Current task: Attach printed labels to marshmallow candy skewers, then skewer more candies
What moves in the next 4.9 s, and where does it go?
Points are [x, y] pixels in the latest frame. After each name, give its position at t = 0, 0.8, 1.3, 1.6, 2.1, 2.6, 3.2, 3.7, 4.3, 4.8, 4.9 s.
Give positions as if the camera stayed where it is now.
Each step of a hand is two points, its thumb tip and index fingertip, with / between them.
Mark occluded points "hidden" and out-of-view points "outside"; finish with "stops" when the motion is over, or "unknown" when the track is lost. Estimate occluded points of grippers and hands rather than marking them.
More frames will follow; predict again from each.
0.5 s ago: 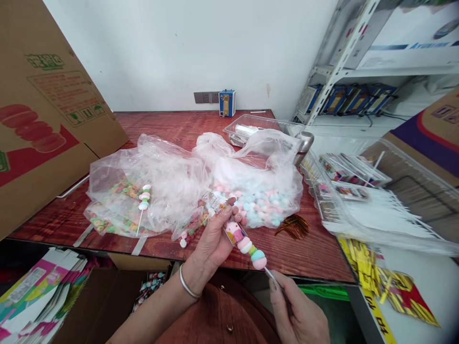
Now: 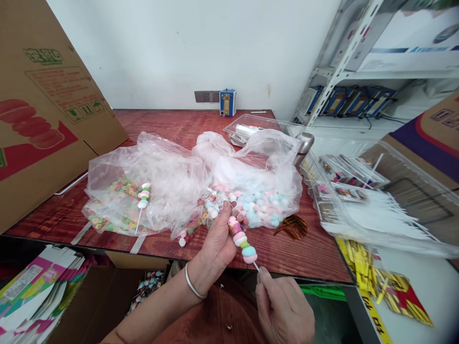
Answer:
pink and blue marshmallow skewer: [241, 240] [244, 228] [240, 229] [243, 228] [238, 228] [239, 227] [242, 227] [246, 217] [251, 216] [250, 217] [255, 218]
clear printed candy wrapper: [226, 214] [233, 214] [229, 214] [233, 213] [232, 217] [234, 218] [241, 225] [246, 217] [251, 216] [250, 217] [255, 218]
left hand: [228, 199]/[232, 204] [241, 206]/[245, 217] [232, 198]/[235, 203] [244, 208]/[248, 212] [235, 204]/[244, 210] [238, 206]/[244, 208] [244, 212]/[251, 224] [262, 226]/[262, 240] [265, 237]/[272, 236] [265, 238]/[270, 238] [266, 242]/[274, 242]
right hand: [261, 279]/[255, 268] [259, 263]/[253, 263] [264, 257]/[257, 266] [263, 250]/[256, 266] [264, 252]/[258, 270] [260, 255]/[258, 271] [256, 253]/[252, 258] [262, 254]/[254, 251] [264, 243]/[261, 257] [261, 246]/[256, 251] [265, 245]/[260, 256]

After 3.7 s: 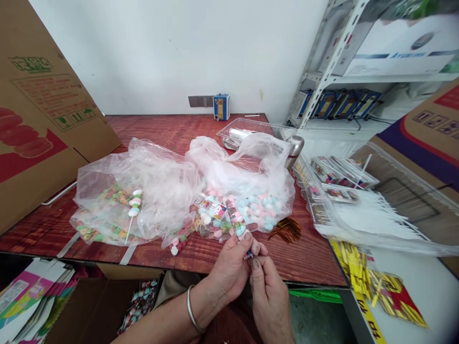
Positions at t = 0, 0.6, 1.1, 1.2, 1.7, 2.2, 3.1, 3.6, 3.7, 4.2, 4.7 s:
pink and blue marshmallow skewer: [237, 222] [242, 221] [242, 222] [247, 223] [227, 217] [234, 224] [256, 242] [270, 244] [270, 242] [263, 222] [260, 221]
clear printed candy wrapper: [237, 222] [242, 221] [242, 222] [247, 223] [227, 215] [235, 222] [259, 242] [272, 244] [273, 241] [264, 220] [262, 219]
left hand: [252, 231]/[253, 245] [257, 242]/[264, 241] [257, 244]/[262, 243] [257, 247]/[266, 247] [239, 237]/[241, 236] [239, 241]/[237, 241] [235, 239]/[243, 242] [246, 248]/[256, 250] [246, 247]/[256, 246] [259, 239]/[255, 243] [258, 239]/[255, 241]
right hand: [254, 260]/[247, 257] [256, 248]/[253, 263] [253, 251]/[248, 257] [257, 250]/[253, 262] [276, 249]/[271, 249] [287, 250]/[284, 256] [295, 245]/[292, 255] [260, 253]/[256, 264] [259, 253]/[255, 266] [260, 245]/[257, 246] [258, 242]/[254, 244]

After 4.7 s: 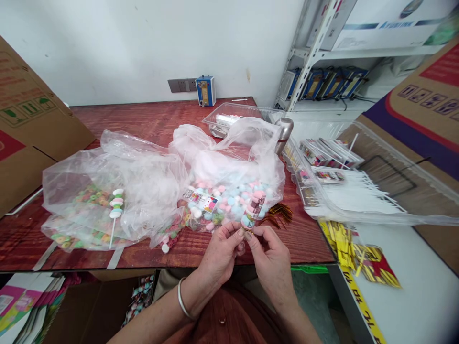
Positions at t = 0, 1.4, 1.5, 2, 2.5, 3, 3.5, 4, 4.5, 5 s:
pink and blue marshmallow skewer: [252, 211] [241, 254] [219, 254] hidden hidden hidden hidden hidden hidden hidden
clear printed candy wrapper: [253, 209] [244, 254] [222, 254] hidden hidden hidden hidden hidden hidden hidden
white and green marshmallow skewer: [117, 204] [117, 204] [117, 204] [117, 204] [117, 204] [117, 204] [117, 204] [131, 198] [146, 206] [151, 214]
clear printed candy wrapper: [201, 200] [201, 200] [201, 200] [204, 200] [204, 197] [219, 201] [198, 192] [204, 203] stops
small pink marshmallow: hidden hidden hidden hidden hidden hidden [112, 204] [112, 204] [114, 200] [116, 195]
left hand: [250, 230]/[247, 232] [240, 271]/[251, 230] [217, 265]/[225, 233] unknown
right hand: [250, 233]/[246, 235] [217, 259]/[214, 261] [203, 262]/[200, 265] [214, 205]/[218, 195] [207, 202]/[212, 205] [223, 201]/[224, 212] [181, 199]/[184, 193] [117, 222]/[121, 233] [140, 227]/[150, 243] [158, 232]/[164, 245]

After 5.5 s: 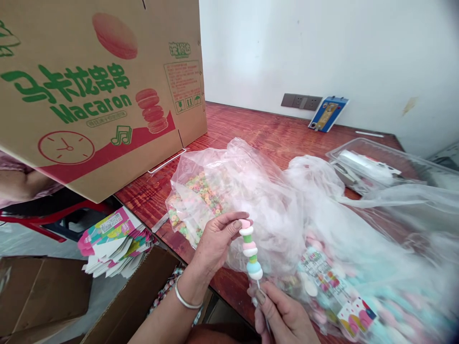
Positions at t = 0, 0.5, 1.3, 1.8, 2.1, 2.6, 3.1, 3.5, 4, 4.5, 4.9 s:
white and green marshmallow skewer: [250, 251] [253, 250] [256, 251] [257, 253] [257, 251] [260, 255] [265, 208] [258, 216] stops
clear printed candy wrapper: [336, 291] [336, 291] [336, 291] [336, 291] [336, 291] [336, 291] [322, 280] [344, 300] [354, 308] [363, 319] [352, 311]
small pink marshmallow: [245, 224] [238, 227] [245, 226] [249, 229] [249, 230] [255, 235] [259, 217] [262, 204] stops
left hand: [245, 221]/[245, 214] [240, 217]/[240, 221] [248, 225]/[249, 219] [255, 228]/[256, 225] [255, 229]/[253, 223] [266, 241]/[262, 229] [279, 214]/[275, 195] [309, 253]/[301, 246] [404, 320]/[367, 302] [385, 312]/[349, 297] [373, 307]/[344, 296]
right hand: [255, 290]/[254, 317] [269, 289]/[264, 302] [271, 290]/[268, 306] [265, 292]/[262, 312] [264, 291]/[255, 302] [268, 286]/[260, 302] [353, 305]/[365, 293] [400, 312]/[383, 307] outside outside outside

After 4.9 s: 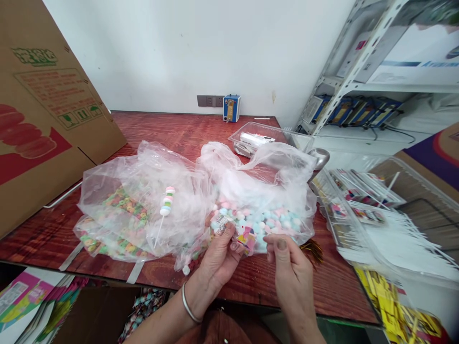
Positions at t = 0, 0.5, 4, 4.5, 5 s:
clear printed candy wrapper: [235, 234] [229, 235] [229, 228] [228, 221] [232, 220]
left hand: [236, 224]/[231, 228] [214, 221]/[212, 222] [213, 199]/[216, 204] [219, 199]/[225, 206] [227, 204]/[236, 209]
right hand: [274, 240]/[267, 248] [260, 251]/[250, 244] unknown

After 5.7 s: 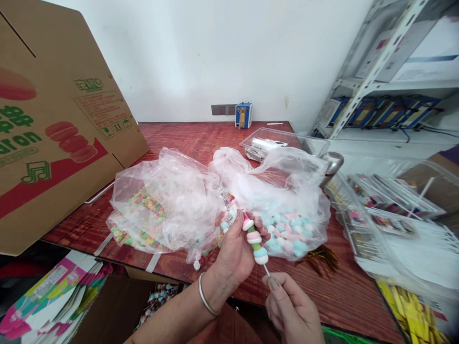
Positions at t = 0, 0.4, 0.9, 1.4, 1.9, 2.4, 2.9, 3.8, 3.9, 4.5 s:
white and green marshmallow skewer: [254, 238] [249, 236] [260, 259] [254, 249] [263, 240] [284, 202] [291, 208] [285, 210] [289, 210] [288, 242]
clear printed candy wrapper: [238, 213] [240, 209] [263, 216] [265, 216] [240, 188] [273, 214] [255, 221] [265, 231] [267, 232] [250, 224]
small pink marshmallow: [247, 220] [247, 218] [251, 225] [256, 234] [253, 225] [279, 189] [288, 192] [278, 194] [284, 193] [272, 226]
left hand: [243, 207]/[251, 218] [250, 211]/[251, 221] [266, 233]/[270, 249] [256, 219]/[262, 227] [244, 205]/[243, 208] [268, 221]/[267, 220] [253, 208]/[249, 210] [270, 223]/[262, 227] [270, 222]/[258, 228] [252, 206]/[243, 211]
right hand: [270, 279]/[262, 288] [267, 256]/[264, 270] [265, 227]/[264, 238] [265, 231]/[265, 235] [271, 260]/[262, 268] [276, 224]/[274, 231] [278, 232]/[273, 232] [280, 236]/[278, 242] [280, 235]/[280, 244] [311, 279]/[297, 266]

